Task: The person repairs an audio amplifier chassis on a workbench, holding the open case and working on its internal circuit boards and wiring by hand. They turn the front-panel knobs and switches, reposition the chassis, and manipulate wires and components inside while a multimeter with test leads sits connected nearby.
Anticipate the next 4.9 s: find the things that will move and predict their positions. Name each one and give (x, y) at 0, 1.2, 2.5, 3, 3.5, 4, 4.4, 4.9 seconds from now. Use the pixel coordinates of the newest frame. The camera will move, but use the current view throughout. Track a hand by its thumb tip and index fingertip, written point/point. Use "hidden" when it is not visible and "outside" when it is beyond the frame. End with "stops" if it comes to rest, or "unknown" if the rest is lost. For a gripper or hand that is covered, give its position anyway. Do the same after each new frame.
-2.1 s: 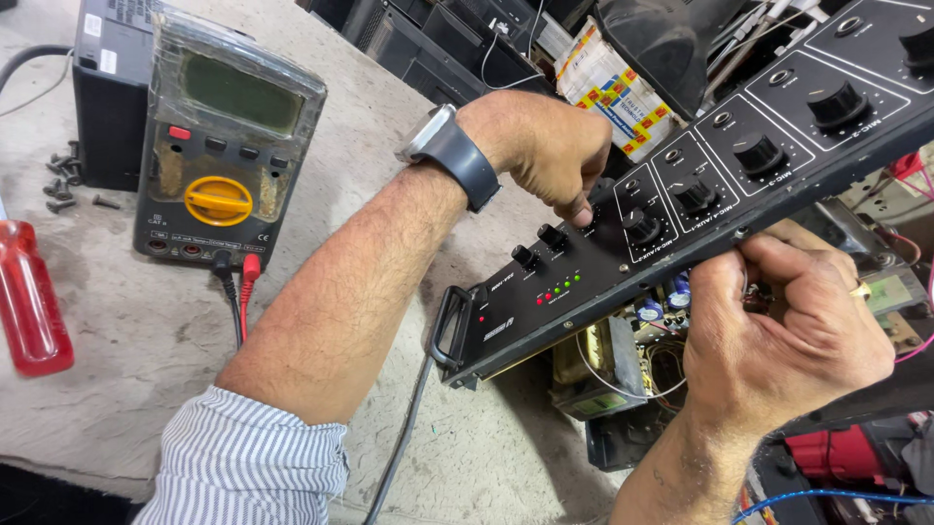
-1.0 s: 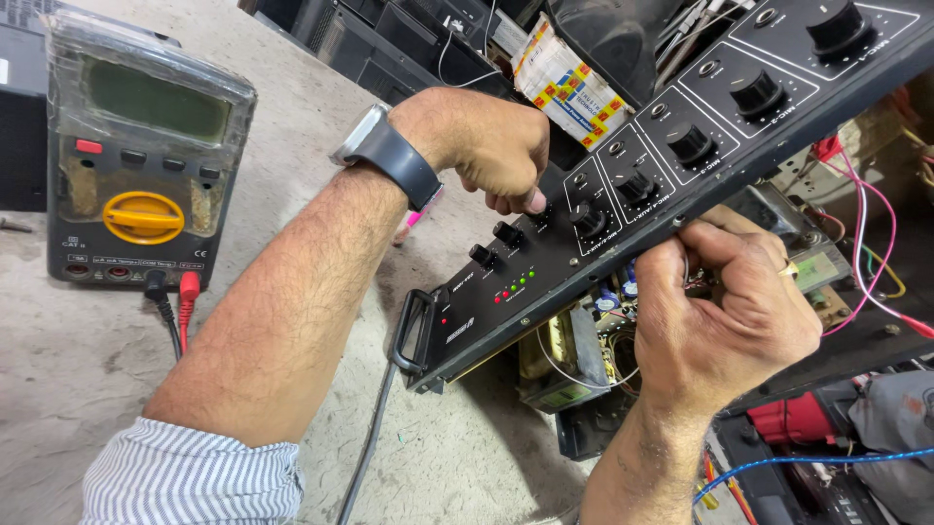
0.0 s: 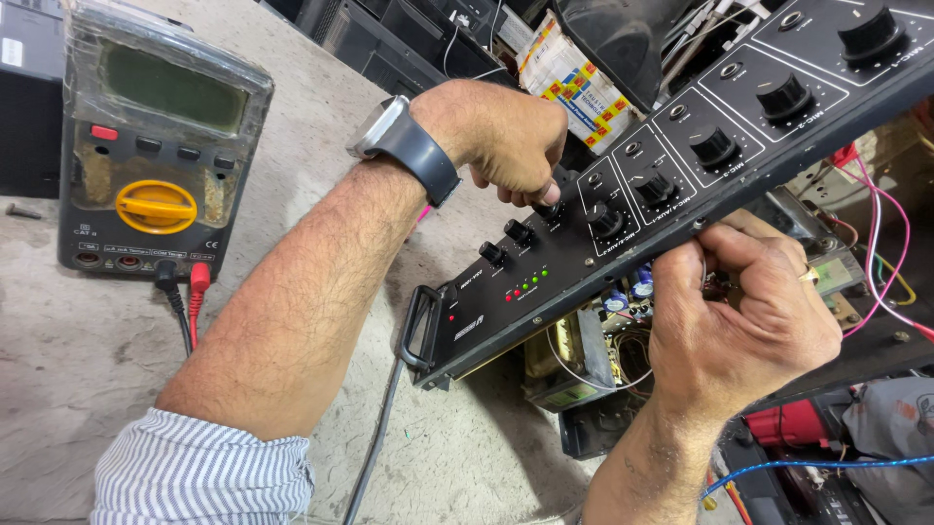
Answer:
thin white wire: (613, 389) (615, 391) (614, 387) (609, 379) (616, 394) (620, 398) (646, 421) (692, 442)
small black control knob: (518, 232) (520, 239) (523, 237) (516, 231) (522, 238) (522, 242) (517, 248) (595, 274)
large black control knob: (606, 220) (606, 220) (606, 220) (606, 220) (606, 220) (606, 220) (606, 220) (631, 210)
left hand: (544, 198)/(521, 194) (500, 240)/(504, 210) (503, 244)/(499, 214) (506, 230)/(497, 218) (496, 245)/(498, 219) (510, 236)/(502, 213) (509, 234)/(513, 206) (638, 264)/(615, 225)
right hand: (688, 231)/(694, 236) (692, 244)/(693, 244) (690, 246)/(693, 242) (656, 240)/(666, 238) (686, 259)/(688, 249) (695, 256)/(697, 251) (696, 261)/(713, 268) (712, 276)/(750, 274)

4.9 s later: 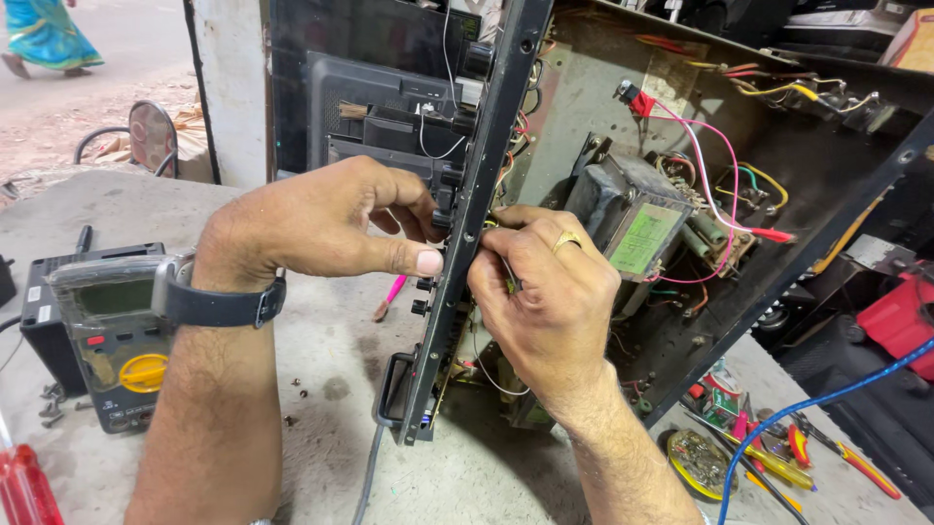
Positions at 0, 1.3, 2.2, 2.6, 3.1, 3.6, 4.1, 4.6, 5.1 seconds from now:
thin white wire: (511, 392) (522, 388) (531, 388) stops
left hand: (432, 262)/(436, 236) (448, 205)/(434, 228) (442, 210)/(434, 234) (442, 224)/(437, 222) (441, 219)/(429, 230) (442, 213)/(416, 235) (440, 221)/(427, 228) stops

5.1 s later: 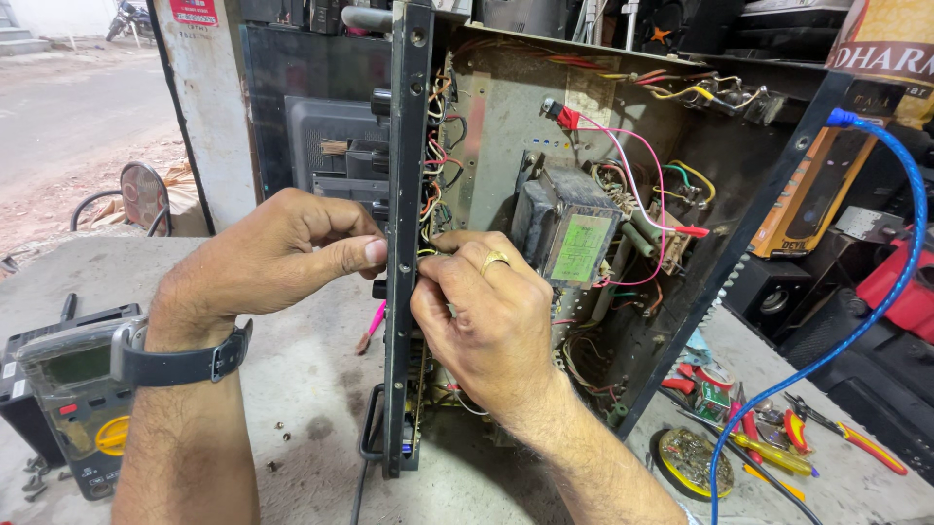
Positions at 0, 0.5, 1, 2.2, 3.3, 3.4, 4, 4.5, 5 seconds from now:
thin white wire: (476, 413) (477, 411) (480, 411) (479, 410) (473, 418) (471, 426) (529, 288) stops
left hand: (382, 253)/(372, 265) (379, 247)/(375, 269) (376, 259)/(376, 265) (382, 281)/(387, 247) (374, 276)/(386, 245) (373, 277)/(385, 244) (365, 273)/(367, 232) (359, 273)/(358, 232) (361, 273)/(361, 225)
right hand: (419, 277)/(426, 266) (420, 280)/(427, 267) (422, 281)/(429, 267) (422, 278)/(429, 266) (426, 269)/(430, 257) (456, 256)/(462, 245) (488, 59)/(480, 39) (472, 83)/(460, 58) (459, 81)/(449, 57)

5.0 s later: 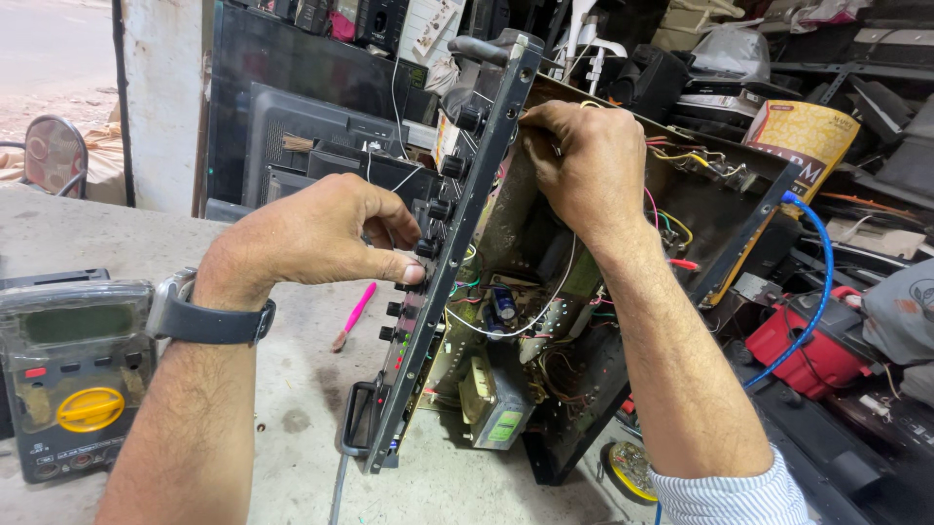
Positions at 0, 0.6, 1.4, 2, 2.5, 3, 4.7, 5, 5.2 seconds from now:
thin white wire: (552, 300) (553, 306) (569, 317) (571, 316) (573, 316) (574, 316) hidden (611, 302) (679, 356)
large black control knob: (470, 118) (470, 118) (486, 130) (495, 122) (494, 126) hidden hidden hidden hidden
left hand: (423, 275)/(412, 233) (426, 256)/(407, 212) (505, 113)/(496, 136) (480, 125)/(515, 127) (499, 131)/(514, 112) (513, 82)/(501, 98) (380, 179)/(386, 204) (415, 218)/(424, 237) (448, 243)/(437, 261)
right hand: (525, 132)/(522, 113) (519, 129)/(524, 124) (550, 140)/(573, 141) (555, 137)/(569, 139) stops

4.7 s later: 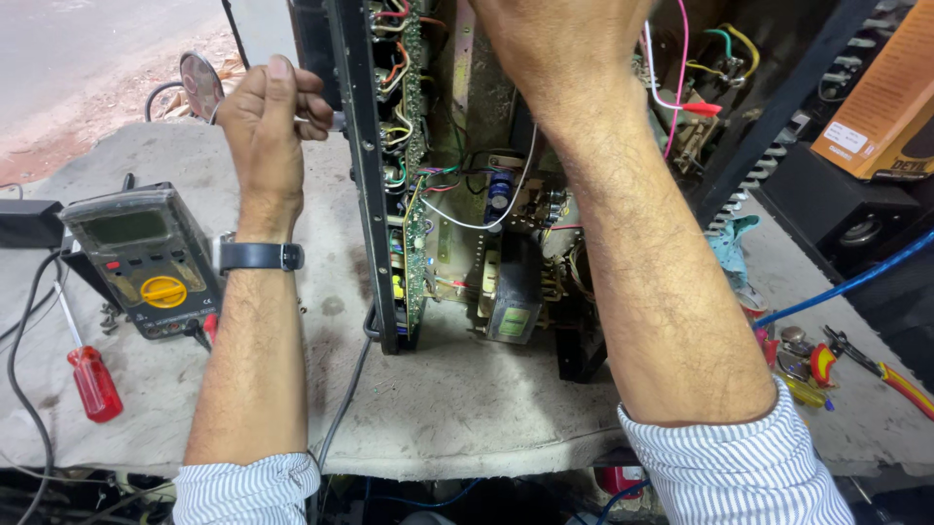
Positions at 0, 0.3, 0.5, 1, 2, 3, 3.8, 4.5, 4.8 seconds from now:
thin white wire: hidden (521, 182) (537, 250) (455, 334) (452, 281) (455, 278) (454, 279) (446, 276) (457, 282)
left hand: (281, 60)/(316, 89) (310, 101)/(349, 122) (339, 126)/(356, 148) (350, 179)/(350, 163) (366, 163)/(366, 155) (371, 125)/(368, 86) (365, 138)/(356, 91) (348, 157)/(342, 112) (351, 149)/(344, 103)

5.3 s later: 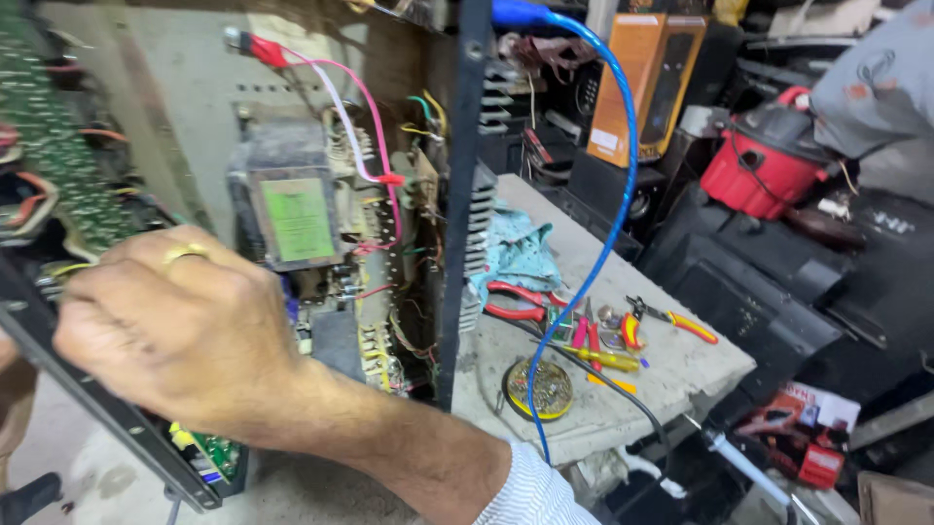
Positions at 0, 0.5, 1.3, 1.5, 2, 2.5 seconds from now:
right hand: (82, 317)/(101, 311) (62, 318)/(96, 303) (64, 258)/(72, 256) (56, 258)/(66, 257) (64, 258)/(81, 258) (79, 253)/(93, 255)

